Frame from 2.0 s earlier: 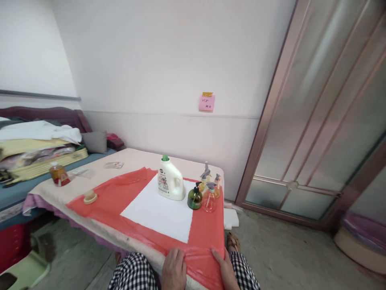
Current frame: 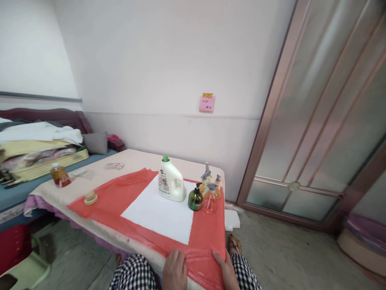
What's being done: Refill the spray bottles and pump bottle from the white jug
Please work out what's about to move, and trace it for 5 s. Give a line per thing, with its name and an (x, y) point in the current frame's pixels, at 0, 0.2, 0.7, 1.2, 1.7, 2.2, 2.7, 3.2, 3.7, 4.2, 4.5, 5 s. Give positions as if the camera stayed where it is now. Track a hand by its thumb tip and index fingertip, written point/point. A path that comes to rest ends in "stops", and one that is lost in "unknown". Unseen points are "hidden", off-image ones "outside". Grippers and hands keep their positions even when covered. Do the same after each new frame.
left hand: (181, 258)/(185, 260) (181, 258)/(185, 260) (181, 259)/(185, 260) (181, 259)/(186, 258) (181, 259)/(186, 257) (180, 260)/(186, 259) (181, 259)/(186, 260) (180, 259)/(185, 260) (179, 258)/(185, 260) (180, 261)/(187, 260) (181, 264)/(188, 258) (182, 261)/(181, 239)
right hand: (216, 249)/(218, 243) (216, 249)/(217, 243) (216, 249)/(218, 243) (216, 249)/(218, 242) (217, 249)/(219, 242) (220, 249)/(222, 244) (204, 271)/(203, 252) (200, 276)/(197, 257) (198, 276)/(196, 258) (200, 277)/(196, 257) (201, 276)/(198, 252) (204, 267)/(206, 245)

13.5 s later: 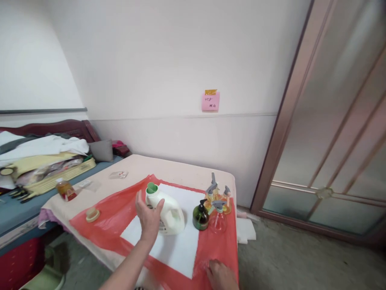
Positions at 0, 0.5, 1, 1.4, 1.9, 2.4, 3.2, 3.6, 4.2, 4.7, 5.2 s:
dark green bottle: (200, 218) (203, 216) (197, 227) (209, 281) outside outside (210, 277) (211, 279) (206, 280) (208, 278) (205, 276)
black pump head with tube: (202, 205) (202, 206) (194, 224) (195, 274) outside (204, 275) (189, 249) (187, 250) (181, 249) (182, 249) (178, 244)
left hand: (161, 200)/(140, 192) (204, 217)/(197, 201) (198, 226)/(193, 218) (202, 284)/(196, 262) (210, 281)/(213, 269) (220, 287)/(220, 284) (203, 249)/(202, 249) (199, 248)/(199, 250) (193, 244)/(195, 250) (194, 244)/(196, 250) (191, 240)/(193, 248)
right hand: (211, 266)/(209, 271) (210, 268)/(207, 271) (208, 259)/(207, 267) (216, 259)/(199, 274) (218, 272)/(201, 285) (217, 268)/(203, 269) (225, 276)/(211, 257) (221, 273)/(204, 266) (219, 277)/(204, 259) (223, 282)/(210, 257) (219, 271)/(205, 256)

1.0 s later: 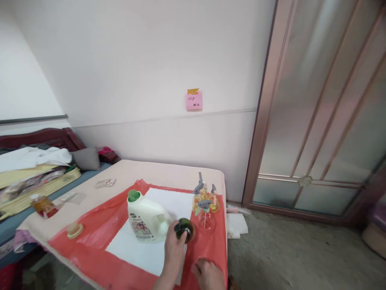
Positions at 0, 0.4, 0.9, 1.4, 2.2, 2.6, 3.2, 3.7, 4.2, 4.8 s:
dark green bottle: (185, 230) (195, 287) outside outside (196, 282) (197, 284) (192, 286) (194, 283) stops
black pump head with tube: (180, 228) (178, 283) outside (184, 284) (170, 258) (168, 259) (161, 259) (163, 258) (159, 254) (161, 255)
left hand: (183, 230)/(179, 222) outside/(179, 270) outside/(194, 276) outside (183, 256)/(184, 255) (180, 256)/(181, 256) (174, 252)/(177, 257) (175, 252)/(179, 256) (172, 248)/(176, 255) (173, 246)/(175, 254)
right hand: (196, 263)/(196, 271) (199, 263)/(183, 281) (201, 277)/outside (201, 272)/(188, 275) (208, 280)/(195, 261) (204, 278)/(189, 272) (202, 282)/(189, 265) (206, 287)/(195, 262) (203, 276)/(190, 261) outside/(194, 259)

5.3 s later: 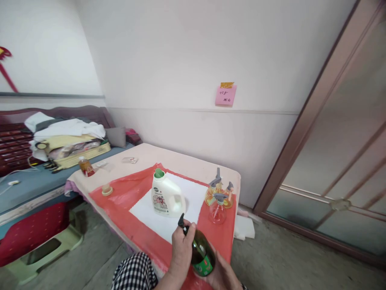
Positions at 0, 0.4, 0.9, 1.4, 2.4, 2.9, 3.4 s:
dark green bottle: (202, 254) (201, 253) (207, 245) (189, 189) (163, 165) (156, 162) (155, 162)
black pump head with tube: (183, 223) (171, 220) (145, 218) (149, 222) stops
left hand: (193, 222)/(193, 229) (182, 215)/(183, 220) (155, 216)/(150, 216) (156, 217)/(154, 221) stops
right hand: (217, 250)/(204, 239) (216, 259)/(206, 238) (218, 243)/(211, 241) (196, 186)/(196, 181) (163, 168)/(166, 153) (155, 166)/(155, 152) (153, 166)/(152, 152)

